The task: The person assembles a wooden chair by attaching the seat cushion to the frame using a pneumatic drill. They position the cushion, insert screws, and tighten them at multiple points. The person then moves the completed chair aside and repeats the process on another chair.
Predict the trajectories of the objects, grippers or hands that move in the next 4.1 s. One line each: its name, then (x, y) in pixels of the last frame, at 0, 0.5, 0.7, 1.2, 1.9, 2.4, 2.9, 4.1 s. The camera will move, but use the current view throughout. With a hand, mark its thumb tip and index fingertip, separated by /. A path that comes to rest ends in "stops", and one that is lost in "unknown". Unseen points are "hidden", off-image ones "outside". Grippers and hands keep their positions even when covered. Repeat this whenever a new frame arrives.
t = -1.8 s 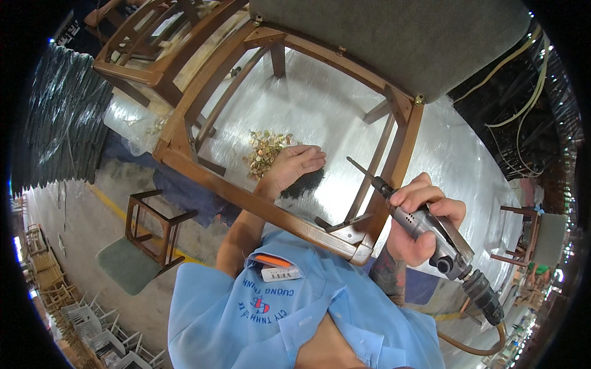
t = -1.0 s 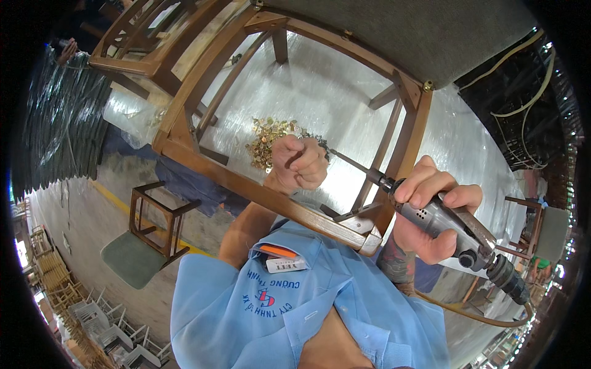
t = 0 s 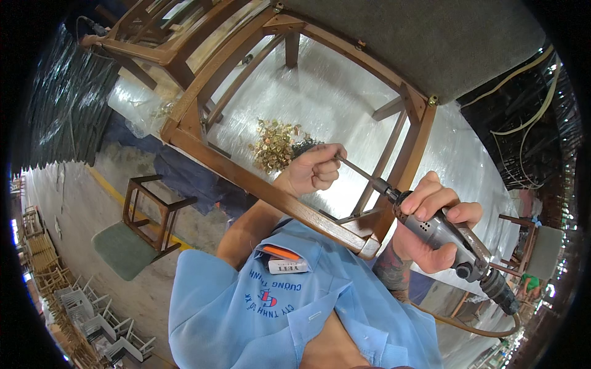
pneumatic drill: (448, 238) (455, 229) (456, 225) (446, 221) (517, 196) (504, 159) (507, 157) (504, 180)
small black screws: (336, 155) (346, 144) (352, 142) (359, 135) (331, 173) (322, 158) (332, 163) (386, 119)
left hand: (331, 145)/(343, 159) (340, 136)/(351, 145) (346, 131)/(359, 138) (352, 122)/(364, 130) (333, 158)/(339, 163) (319, 153)/(320, 150) (330, 152)/(332, 152) (381, 112)/(391, 122)
right hand: (451, 258)/(456, 214) (450, 241)/(454, 201) (448, 236)/(452, 197) (442, 235)/(450, 193) (521, 187)/(527, 164) (492, 130)/(497, 123) (496, 129)/(501, 122) (519, 201)/(511, 155)

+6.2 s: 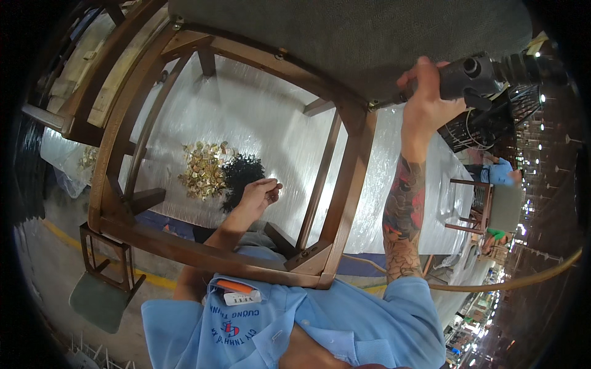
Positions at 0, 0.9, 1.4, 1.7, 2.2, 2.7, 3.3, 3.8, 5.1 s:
pneumatic drill: (457, 81) (476, 98) (496, 157) (384, 121) (303, 50) outside outside outside (265, 72)
small black screws: (276, 186) (225, 167) (232, 123) (224, 112) (213, 88) hidden hidden hidden (228, 94)
left hand: (274, 184)/(276, 183) (218, 161)/(225, 160) (219, 120)/(229, 123) (211, 111)/(221, 112) (202, 86)/(212, 88) (212, 84)/(222, 86) (225, 108)/(227, 106) (226, 114)/(230, 112) (218, 88)/(226, 96)
right hand: (421, 59)/(424, 70) (448, 70)/(454, 74) (391, 65)/(404, 35) (275, 62)/(311, 32) (210, 37)/outside outside outside outside (194, 67)/(230, 24)

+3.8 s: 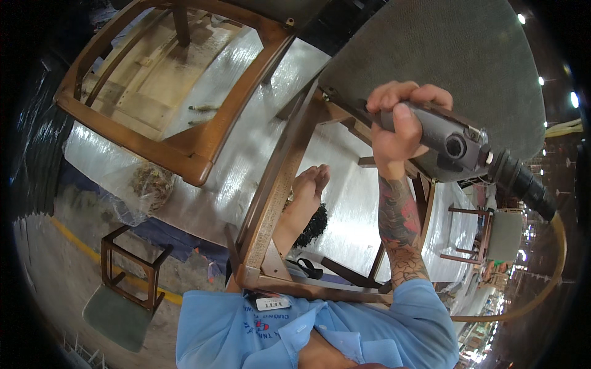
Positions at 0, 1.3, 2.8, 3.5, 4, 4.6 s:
pneumatic drill: (443, 137) (439, 187) (475, 139) (464, 122) (492, 172) (488, 167)
left hand: (314, 169)/(318, 168) (338, 159)/(345, 168) (315, 203)/(316, 206) (315, 206)/(316, 209) (252, 235)/(252, 236) (228, 230)/(226, 234)
right hand: (398, 107)/(419, 92) (421, 200)/(438, 177) (459, 131)/(467, 126) (451, 120)/(455, 122) (487, 172)/(489, 175) (482, 170)/(480, 173)

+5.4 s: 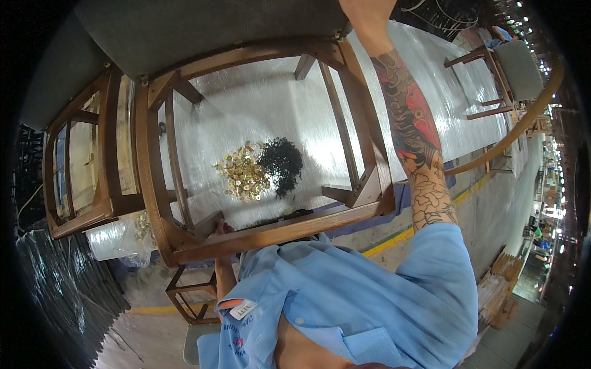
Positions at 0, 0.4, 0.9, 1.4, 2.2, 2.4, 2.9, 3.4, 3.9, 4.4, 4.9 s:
pneumatic drill: hidden hidden outside (413, 147) (373, 145) stops
wooden chair with grey-green backrest: (242, 52) (242, 52) (242, 52) (252, 53) (295, 94) (356, 163) outside (293, 346) (273, 321) (264, 314) (249, 308)
left hand: (221, 224)/(223, 223) (223, 220)/(226, 223) (188, 219)/(195, 216) (181, 155)/(178, 160) (237, 249)/(224, 240) (285, 315)/(267, 306) (293, 368)/(294, 365) (317, 297)/(318, 296) (301, 274)/(301, 273) (295, 274)/(295, 272) (276, 281)/(277, 275)
right hand: outside outside outside (399, 116)/(401, 112) (420, 101)/(405, 102) (479, 170)/(462, 164) outside (258, 336)/(254, 338) (253, 318)/(251, 318) (241, 303)/(238, 303) (246, 261)/(231, 256)

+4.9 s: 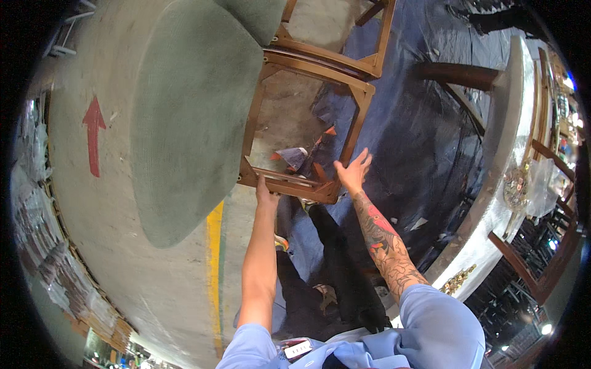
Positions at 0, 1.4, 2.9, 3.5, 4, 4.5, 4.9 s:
wooden chair with grey-green backrest: (253, 115) hidden (258, 88) stops
left hand: (263, 174)/(268, 175) (286, 351)/(285, 346) outside outside outside outside (451, 368)/(458, 357)
right hand: (335, 162)/(357, 146) (206, 329)/(208, 325) outside outside outside outside outside

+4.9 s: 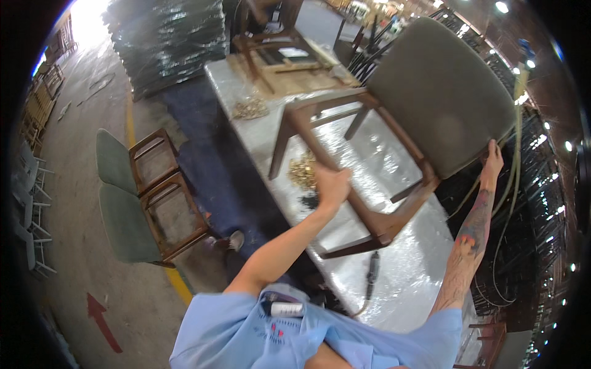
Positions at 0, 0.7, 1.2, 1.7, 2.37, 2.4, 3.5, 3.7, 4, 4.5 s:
wooden chair with grey-green backrest: (404, 137) (397, 119) (400, 130) (402, 128) (400, 120) stops
small brass brackets: hidden hidden (298, 161) (321, 148) hidden hidden (342, 89) (349, 90) (363, 91) (364, 96)
small brass bracket: hidden hidden hidden hidden hidden hidden (384, 118) (392, 120) (395, 116) (403, 120)
left hand: (345, 165)/(327, 158) (318, 182)/(316, 181) (300, 163)/(301, 159) (318, 145)/(320, 148) (278, 168)/(275, 170) (273, 157)/(271, 159) (344, 85)/(346, 90) (352, 87)/(353, 94) (363, 91)/(357, 90) (364, 93)/(356, 91)
right hand: (493, 141)/(491, 139) (481, 147)/(482, 157) (481, 160)/(477, 169) (479, 156)/(479, 160) (468, 143)/(472, 145) (459, 138)/(463, 139) (381, 131)/(379, 132) (387, 134)/(386, 133) (387, 130)/(388, 131) (399, 135)/(400, 136)

